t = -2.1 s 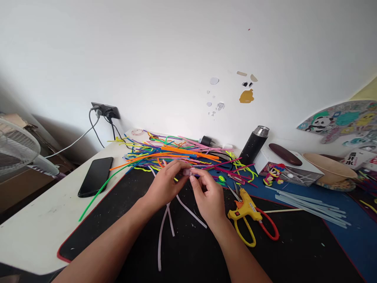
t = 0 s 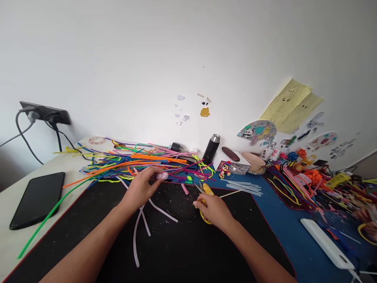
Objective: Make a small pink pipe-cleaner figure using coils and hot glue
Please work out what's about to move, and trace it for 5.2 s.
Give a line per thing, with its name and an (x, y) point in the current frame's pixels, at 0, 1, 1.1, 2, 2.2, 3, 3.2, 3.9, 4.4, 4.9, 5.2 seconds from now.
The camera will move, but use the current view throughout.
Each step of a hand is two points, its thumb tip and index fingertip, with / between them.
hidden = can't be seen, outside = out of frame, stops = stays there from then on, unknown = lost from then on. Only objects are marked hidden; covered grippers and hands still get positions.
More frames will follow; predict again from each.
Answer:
pink coiled pipe-cleaner figure: (163, 176) (180, 195) (178, 192) (174, 185) (174, 187) (175, 187) (178, 192) (170, 180) (166, 176) (161, 170) (161, 168)
yellow hot glue gun: (206, 194) (183, 188) (180, 186) (180, 173) (179, 171) (172, 162) (177, 166) (189, 166) (189, 168) (188, 174) (184, 177)
left hand: (165, 177)/(164, 176) (180, 194)/(180, 191) (177, 191)/(178, 189) (173, 185)/(174, 182) (174, 186)/(174, 182) (174, 189)/(175, 183) (178, 194)/(179, 188) (171, 181)/(169, 176) (165, 178)/(166, 175) (158, 174)/(160, 170) (157, 174)/(161, 169)
right hand: (196, 202)/(198, 207) (185, 192)/(180, 197) (181, 190)/(178, 195) (179, 180)/(183, 184) (179, 178)/(184, 184) (172, 175)/(170, 176) (174, 177)/(170, 179) (182, 174)/(177, 177) (182, 174)/(176, 171) (186, 173)/(177, 184) (181, 178)/(174, 192)

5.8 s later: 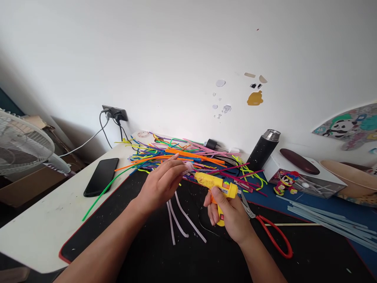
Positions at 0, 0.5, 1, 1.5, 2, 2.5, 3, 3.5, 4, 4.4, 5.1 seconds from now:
pink coiled pipe-cleaner figure: (188, 167) (189, 168) (189, 168) (189, 168) (188, 169) (188, 169) (188, 169) (187, 169) (178, 160) (182, 163) (189, 172)
yellow hot glue gun: (217, 187) (217, 187) (217, 187) (216, 188) (217, 188) (218, 188) (218, 188) (218, 188) (219, 185) (226, 190) (203, 202)
left hand: (183, 175)/(192, 169) (184, 174)/(192, 169) (183, 173)/(191, 168) (183, 174)/(191, 168) (181, 173)/(187, 167) (182, 172)/(187, 166) (182, 172)/(186, 167) (183, 172)/(186, 165) (176, 165)/(174, 156) (178, 166)/(177, 158) (187, 174)/(186, 167)
right hand: (213, 185)/(205, 205) (212, 186)/(209, 210) (210, 188)/(211, 211) (208, 186)/(212, 211) (209, 187)/(214, 212) (209, 187)/(215, 214) (209, 187)/(215, 213) (208, 187)/(214, 211) (212, 184)/(205, 199) (217, 188)/(213, 197) (202, 213)/(208, 202)

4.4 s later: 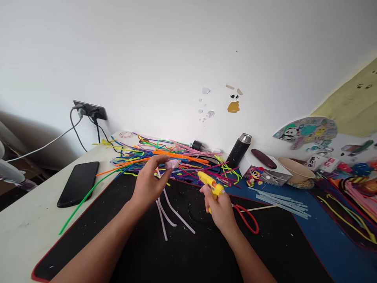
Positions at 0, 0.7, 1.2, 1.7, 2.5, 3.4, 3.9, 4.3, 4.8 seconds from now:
pink coiled pipe-cleaner figure: (173, 164) (179, 172) (188, 182) (190, 186) (191, 189) (187, 181) stops
yellow hot glue gun: (211, 186) (191, 199) (192, 205) stops
left hand: (170, 168)/(168, 160) (178, 175)/(177, 168) (186, 185)/(186, 175) (188, 190)/(191, 180) (189, 192)/(192, 183) (183, 184)/(187, 177) (182, 183)/(188, 176) (186, 185)/(188, 177) (185, 183)/(187, 175)
right hand: (204, 185)/(200, 193) (191, 208)/(195, 199) (193, 189)/(195, 181) (192, 188)/(190, 183) (193, 186)/(192, 187) (188, 178)/(190, 180) (188, 174)/(189, 178) (194, 174)/(193, 180) (192, 177)/(189, 178)

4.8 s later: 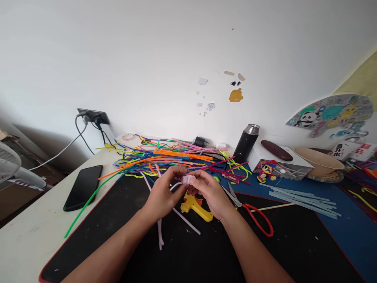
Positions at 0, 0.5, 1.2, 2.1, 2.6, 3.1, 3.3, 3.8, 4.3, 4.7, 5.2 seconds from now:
left hand: (185, 183)/(185, 175) (185, 185)/(186, 178) (187, 187)/(192, 183) (188, 189)/(194, 185) (188, 189)/(194, 184) (189, 188)/(194, 184) (188, 189)/(194, 186) (189, 189)/(195, 185) (189, 188)/(193, 183) (190, 188)/(193, 181) (187, 185)/(187, 176)
right hand: (190, 177)/(189, 178) (188, 179)/(189, 180) (187, 181)/(191, 182) stops

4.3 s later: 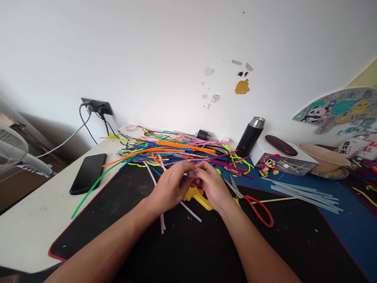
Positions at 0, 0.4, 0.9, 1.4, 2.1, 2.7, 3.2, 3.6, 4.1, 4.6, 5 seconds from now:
pink coiled pipe-cleaner figure: (192, 173) (192, 172) (191, 168) (192, 169) (192, 169) (191, 170) (190, 171) (186, 165) (184, 165) (190, 177) (191, 193)
left hand: (192, 177)/(196, 171) (192, 177)/(196, 169) (190, 174)/(190, 165) (191, 173)/(191, 161) (190, 165)/(188, 160) (190, 168)/(190, 165) (191, 170)/(189, 164) (183, 164)/(184, 156) (181, 163)/(182, 155) (192, 176)/(191, 164) (199, 193)/(194, 181)
right hand: (193, 169)/(196, 171) (193, 168)/(196, 173) (197, 162)/(194, 171) (193, 165)/(193, 171) (191, 167)/(190, 169) (189, 169)/(190, 169) (187, 171)/(187, 170) (187, 171)/(187, 172) (182, 176)/(183, 180) (182, 181)/(187, 191) (187, 184)/(182, 189)

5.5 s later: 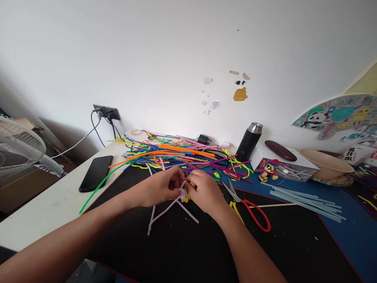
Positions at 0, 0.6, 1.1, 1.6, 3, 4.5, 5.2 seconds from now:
pink coiled pipe-cleaner figure: (183, 193) (178, 181) (177, 173) (176, 169) (170, 200) (170, 173) (171, 170)
left hand: (183, 193)/(182, 185) (180, 180)/(177, 173) (180, 171)/(173, 166) (176, 167)/(170, 162) (173, 201)/(172, 191) (175, 174)/(165, 167) (172, 168)/(162, 166)
right hand: (186, 182)/(185, 188) (182, 181)/(187, 194) (181, 182)/(186, 196) (181, 184)/(183, 195) (181, 187)/(178, 196) (175, 187)/(173, 196) (175, 187)/(172, 195)

